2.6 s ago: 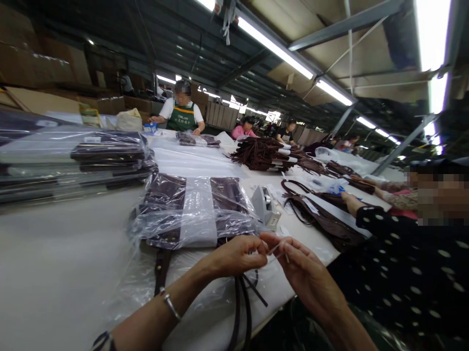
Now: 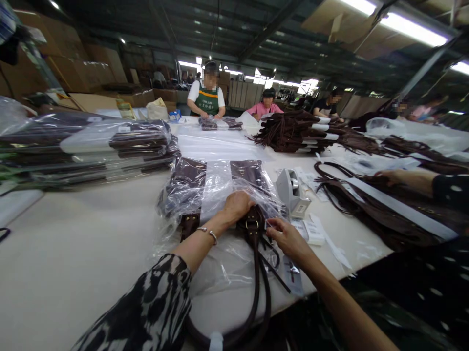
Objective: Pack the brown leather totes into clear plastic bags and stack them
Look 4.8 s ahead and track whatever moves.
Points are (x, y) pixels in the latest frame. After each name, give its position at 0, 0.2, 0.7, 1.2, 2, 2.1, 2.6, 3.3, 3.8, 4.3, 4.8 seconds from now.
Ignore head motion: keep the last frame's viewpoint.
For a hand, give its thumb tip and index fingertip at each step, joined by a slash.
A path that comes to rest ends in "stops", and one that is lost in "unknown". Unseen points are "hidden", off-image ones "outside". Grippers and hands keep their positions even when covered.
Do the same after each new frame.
white hang tags on a string: (293, 276) (294, 274) (290, 272) (283, 273) (278, 262) (268, 255) (265, 250) (261, 228) (250, 223) (259, 219) (259, 215)
left hand: (252, 202)/(249, 200) (248, 210)/(246, 209) (255, 224)/(253, 228) (253, 225)/(252, 230) (252, 221)/(254, 224) (252, 219)/(254, 222) (256, 217)/(257, 221) (252, 211)/(251, 214) (254, 214)/(253, 215) (259, 223)/(261, 222) (251, 206)/(252, 209)
right hand: (268, 228)/(264, 223) (267, 227)/(262, 224) (262, 226)/(258, 231) (256, 228)/(257, 234) (258, 230)/(258, 226) (255, 225)/(254, 222) (252, 220)/(251, 224) (266, 234)/(263, 222) (253, 223)/(254, 231) (256, 220)/(255, 217) (256, 220)/(257, 215)

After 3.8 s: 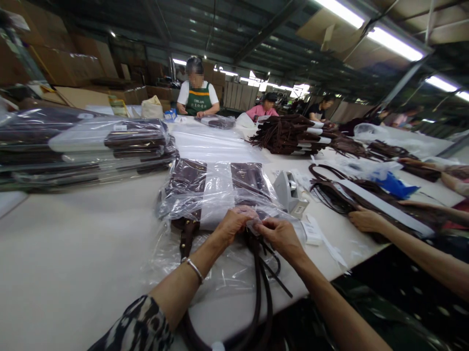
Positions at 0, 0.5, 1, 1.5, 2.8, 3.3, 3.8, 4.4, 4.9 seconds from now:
brown leather tote with white paper band: (218, 198) (218, 198) (218, 198) (218, 198) (218, 198) hidden hidden hidden (223, 189)
clear plastic bag: (218, 210) (218, 210) (218, 209) (217, 207) (220, 206) (224, 203) (221, 225) (218, 214) (218, 214)
white hang tags on a string: (254, 225) (262, 221) (263, 217) (260, 194) (251, 198) hidden hidden (248, 196) (248, 196)
left hand: (257, 216)/(255, 217) (262, 225)/(263, 224) (253, 208)/(254, 211) (245, 202)/(250, 203) (253, 183)/(255, 185) (261, 204)/(269, 212) (183, 284)/(189, 248) (181, 290)/(182, 258) (159, 303)/(173, 267)
right hand: (255, 225)/(256, 233) (258, 222)/(256, 219) (259, 222)/(259, 217) (263, 195)/(260, 196) (250, 200)/(251, 194) unknown

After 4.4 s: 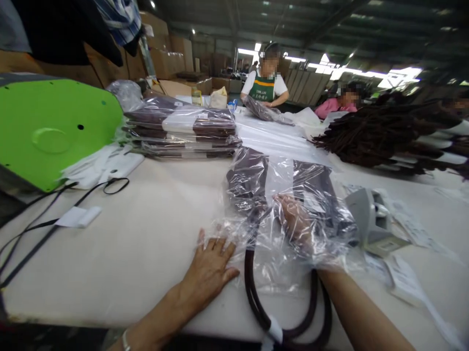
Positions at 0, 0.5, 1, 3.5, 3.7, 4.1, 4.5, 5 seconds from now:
brown leather tote with white paper band: hidden (286, 190) (294, 195) (289, 205) (289, 205) (286, 197) (286, 201) (279, 213)
clear plastic bag: (277, 214) (278, 214) (286, 220) hidden (287, 245) (278, 216) (279, 208) (279, 210)
left hand: (237, 270)/(239, 242) (220, 271)/(233, 247) (288, 269)/(291, 266) unknown

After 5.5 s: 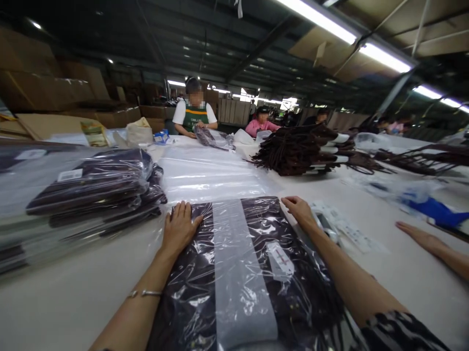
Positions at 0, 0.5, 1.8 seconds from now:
brown leather tote with white paper band: (238, 273) (231, 267) (229, 267)
left hand: (198, 218)/(189, 205) (197, 217)/(187, 205) (285, 221)/(289, 224)
right hand: (279, 199)/(280, 200) (275, 209)/(277, 212) (313, 240)/(316, 250)

